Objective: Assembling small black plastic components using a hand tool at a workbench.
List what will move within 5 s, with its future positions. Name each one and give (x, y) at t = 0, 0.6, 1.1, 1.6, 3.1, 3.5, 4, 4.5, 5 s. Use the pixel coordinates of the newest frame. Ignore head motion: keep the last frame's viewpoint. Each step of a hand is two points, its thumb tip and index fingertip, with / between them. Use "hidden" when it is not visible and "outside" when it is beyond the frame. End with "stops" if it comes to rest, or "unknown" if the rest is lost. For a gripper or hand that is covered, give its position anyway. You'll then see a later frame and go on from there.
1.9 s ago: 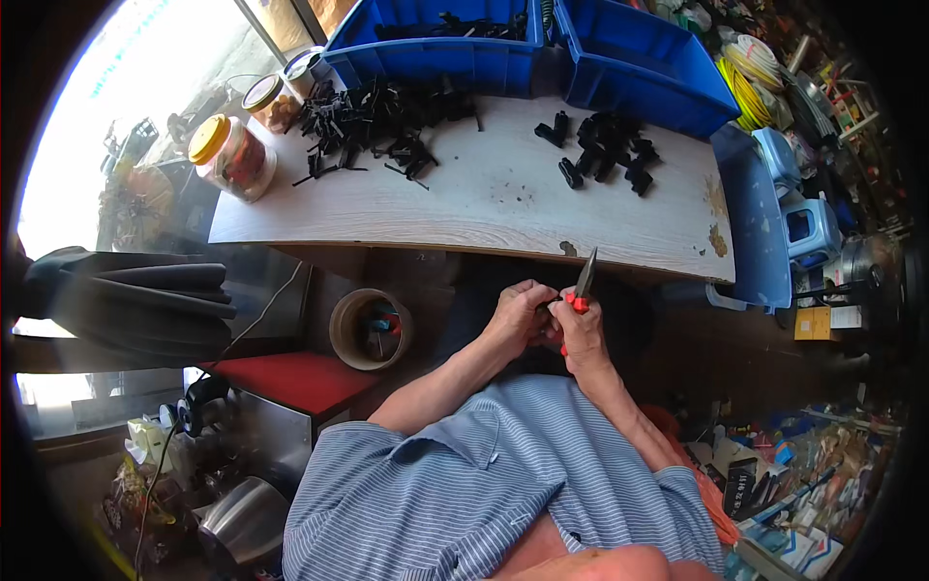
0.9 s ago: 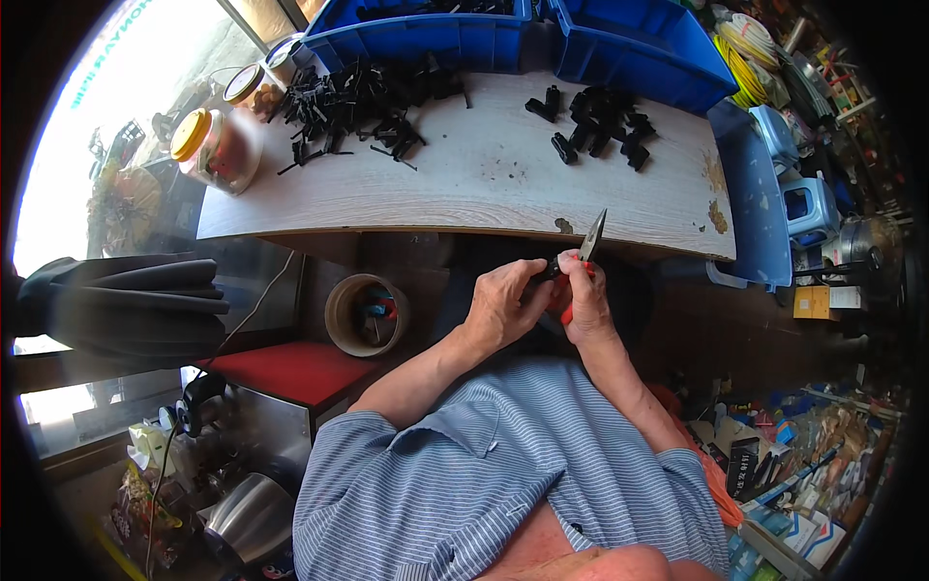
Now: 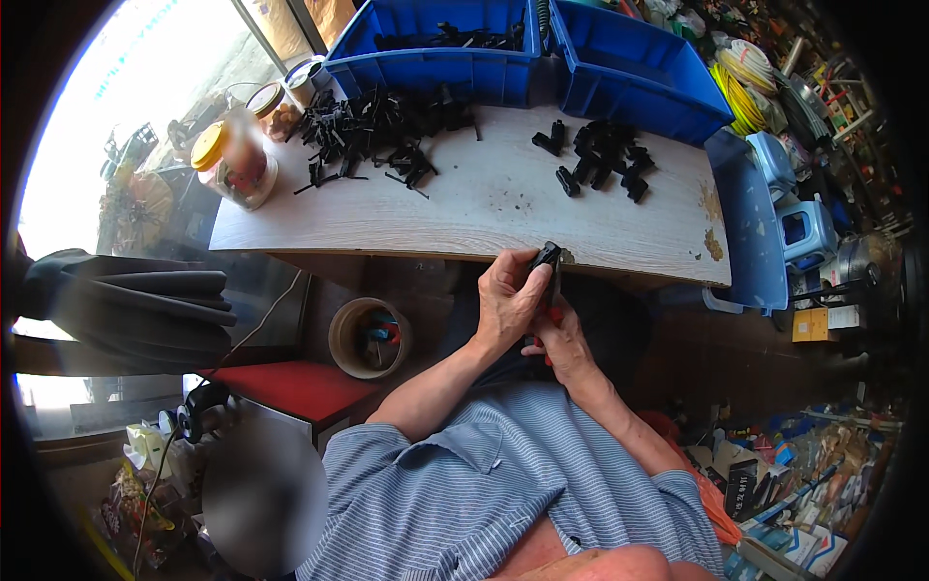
red-handled needle-nose pliers: (555, 298) (555, 299) (556, 301) (571, 291) (582, 294) (577, 295) stops
small black plastic component: (546, 256) (548, 255) (552, 257) (566, 229) (559, 213) stops
small black plastic component: (415, 176) (415, 176) (415, 176) (415, 176) (513, 242) (537, 320) stops
left hand: (542, 266)/(539, 254) (547, 267)/(541, 255) (549, 267)/(545, 257) (566, 237)/(556, 231) (504, 256)/(507, 244) (536, 302)/(537, 305) (531, 290)/(547, 278) (543, 296)/(548, 302) (540, 293)/(542, 301)
right hand: (531, 312)/(529, 294) (533, 313)/(533, 292) (532, 310)/(527, 308) (554, 299)/(549, 295) (559, 299)/(555, 298) (558, 307)/(553, 296) (560, 305)/(561, 297) (553, 305)/(554, 302) (546, 303)/(552, 308)

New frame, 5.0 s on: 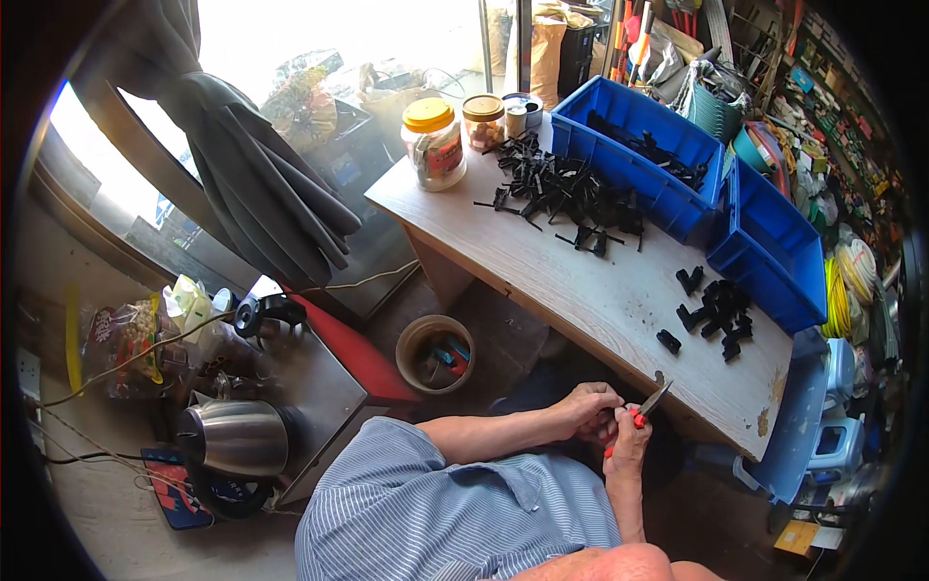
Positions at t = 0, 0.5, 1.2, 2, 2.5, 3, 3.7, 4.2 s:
red-handled needle-nose pliers: (643, 413) (651, 410) (645, 409) (621, 405) (619, 408) (641, 410) stops
small black plastic component: (610, 417) (613, 413) (621, 369) (638, 364) (638, 368) (671, 329) (698, 308) (698, 308)
small black plastic component: (582, 237) (582, 237) (582, 237) (582, 237) (582, 237) (582, 237) (578, 232) (587, 275)
left hand: (618, 397)/(615, 404) (602, 419)/(625, 396) (611, 376)/(613, 365) (628, 371)/(628, 361) (631, 375)/(629, 367) (666, 337)/(659, 328) (573, 253)/(581, 237) (580, 295)/(585, 283)
right hand: (619, 407)/(621, 414) (634, 403)/(631, 408) (625, 410)/(620, 411) (599, 408)/(600, 398) (597, 411)/(593, 405) (623, 408)/(619, 403) stops

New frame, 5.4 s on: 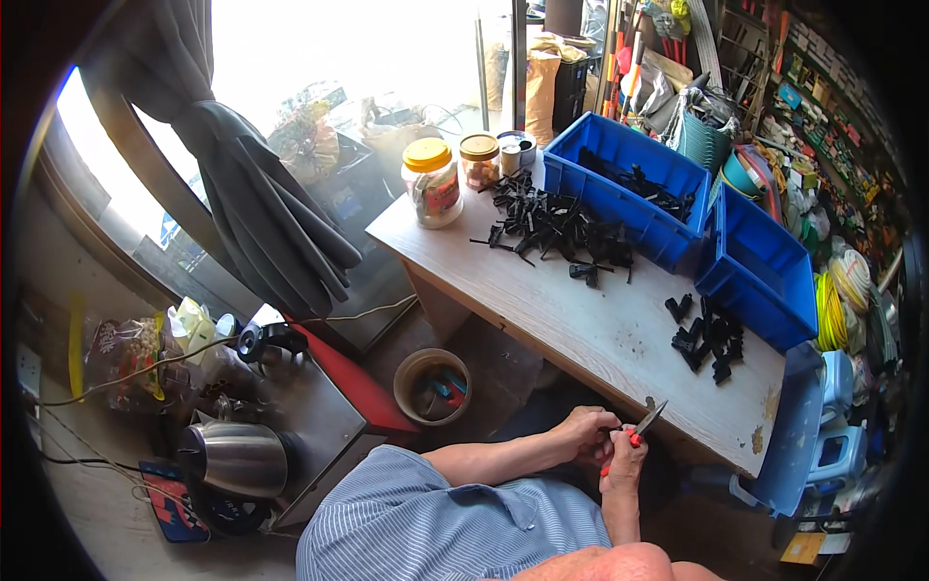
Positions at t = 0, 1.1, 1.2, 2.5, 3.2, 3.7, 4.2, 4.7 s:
red-handled needle-nose pliers: (639, 431) (636, 425) (635, 430) (616, 432) (638, 438) (634, 439) (636, 436) (649, 435)
small black plastic component: (611, 434) (600, 430) (597, 433) (628, 394) (664, 334) (656, 292) stops
small black plastic component: (578, 270) (578, 270) (578, 270) (578, 270) (578, 270) (584, 266) (593, 315) (620, 400)
left hand: (619, 417)/(613, 426) (593, 446)/(608, 425) (595, 439)/(603, 422) (624, 402)/(625, 393) (651, 333)/(654, 312) (579, 285)/(585, 267) (598, 316)/(598, 305) (626, 403)/(625, 398)
right hand: (615, 430)/(618, 434) (618, 419)/(615, 428) (619, 421)/(614, 432) (595, 438)/(595, 430) (621, 436)/(618, 433) (617, 439)/(615, 436) (616, 432)/(615, 433) (626, 425)/(630, 423)

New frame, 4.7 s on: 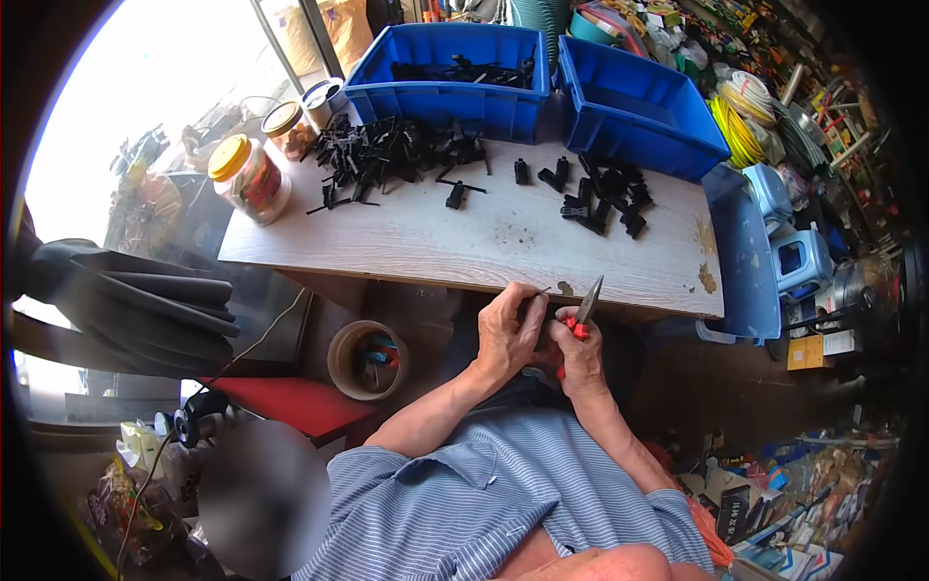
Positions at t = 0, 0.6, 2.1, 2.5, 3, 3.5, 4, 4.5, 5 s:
red-handled needle-nose pliers: (582, 321) (580, 323) (575, 322) (572, 329) (571, 327) (545, 337) (546, 337) (555, 331) (582, 335)
small black plastic component: (528, 302) (555, 325) (532, 339) (537, 352) (528, 315) (535, 293) (540, 294) (552, 287) (552, 175)
left hand: (540, 300)/(536, 295) (549, 312)/(554, 316) (524, 354)/(538, 323) (534, 369)/(542, 338) (530, 328)/(527, 315) (535, 304)/(530, 291) (539, 305)/(536, 293) (551, 296)/(542, 281) (550, 190)/(544, 174)
right hand: (552, 322)/(555, 317) (555, 330)/(555, 323) (550, 321)/(551, 333) (549, 327)/(548, 335) (551, 332)/(547, 339) (526, 352)/(526, 341) (528, 350)/(527, 340) (538, 340)/(533, 341) (564, 342)/(558, 339)

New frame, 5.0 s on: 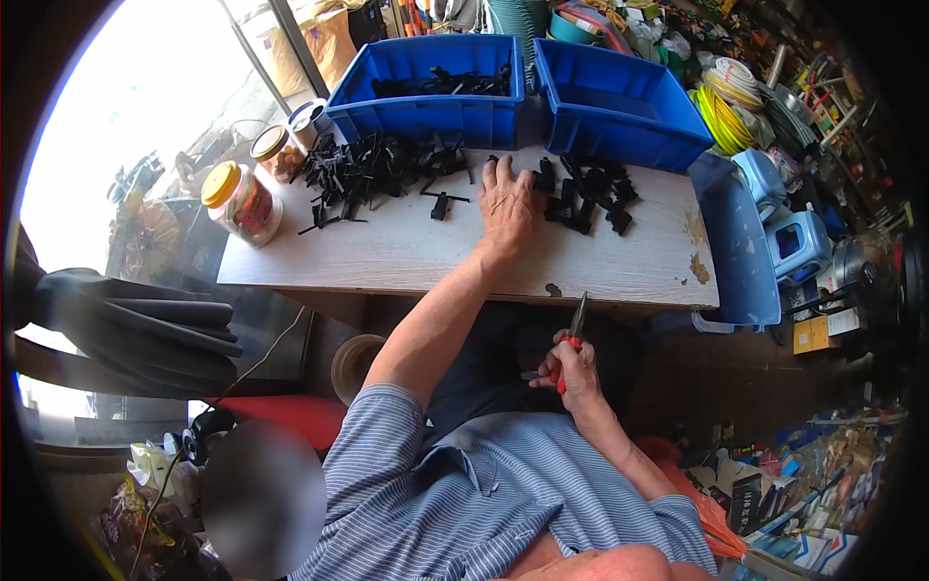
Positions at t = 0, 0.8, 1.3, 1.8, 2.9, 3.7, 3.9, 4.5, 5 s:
red-handled needle-nose pliers: (575, 334) (569, 343) (558, 343) (551, 338) (566, 320) hidden hidden (570, 315) (564, 316)
small black plastic component: (440, 206) (440, 206) (447, 207) (497, 230) (539, 312) hidden hidden (540, 335) (534, 339)
small cluster of black plastic components: (599, 189) (621, 192) (609, 191) stops
left hand: (533, 192)/(525, 177) (613, 195)/(598, 169) (455, 216)/(452, 198) (487, 235)/(490, 224) (533, 301)/(525, 301) (538, 317)/(536, 330) (535, 321)/(536, 328) (529, 321)/(536, 323) (530, 360)/(531, 326)
right hand: (557, 343)/(552, 340) (550, 352)/(547, 350) (542, 356)/(540, 356) (536, 353)/(534, 355) (544, 322)/(542, 316) (545, 327)/(549, 326) (540, 331)/(545, 332) (548, 320)/(552, 326) (545, 318)/(545, 321)

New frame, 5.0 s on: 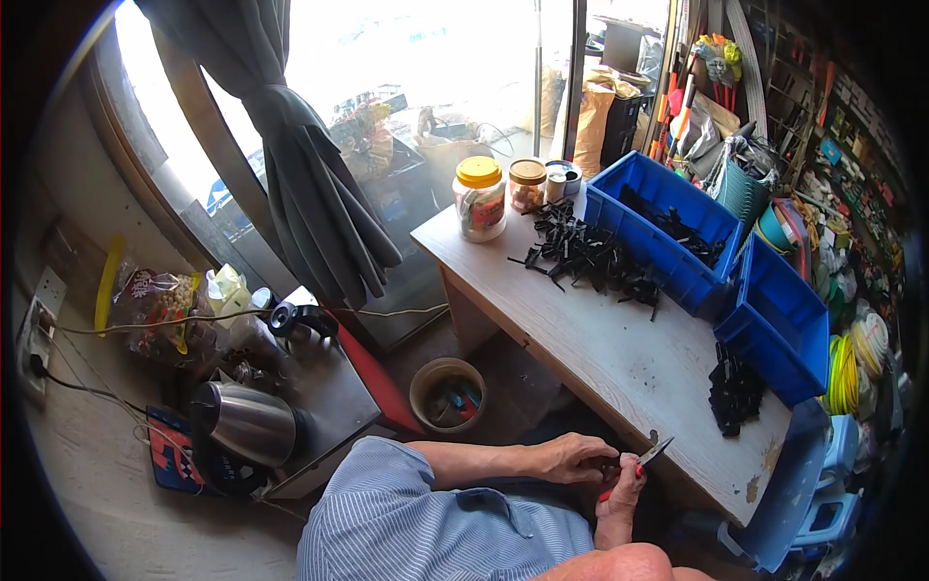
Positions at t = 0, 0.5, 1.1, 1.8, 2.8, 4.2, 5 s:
red-handled needle-nose pliers: (640, 463) (642, 465) (622, 463) (617, 467) (635, 476) (632, 475) (640, 475)
small black plastic component: (607, 465) (617, 450) (640, 424) (641, 432) (702, 356) stops
small black plastic component: hidden hidden (657, 298) (657, 298) (654, 294) (680, 373) (667, 384)
left hand: (598, 476)/(618, 453) (610, 453)/(612, 445) (634, 430)/(633, 421) (637, 436)/(635, 429) (647, 326)/(651, 307) (668, 386)/(673, 377) (653, 394)/(657, 382)
right hand: (627, 455)/(624, 458) (633, 453)/(624, 456) (604, 460)/(603, 452) (599, 461)/(593, 458) (623, 471)/(618, 468) stops

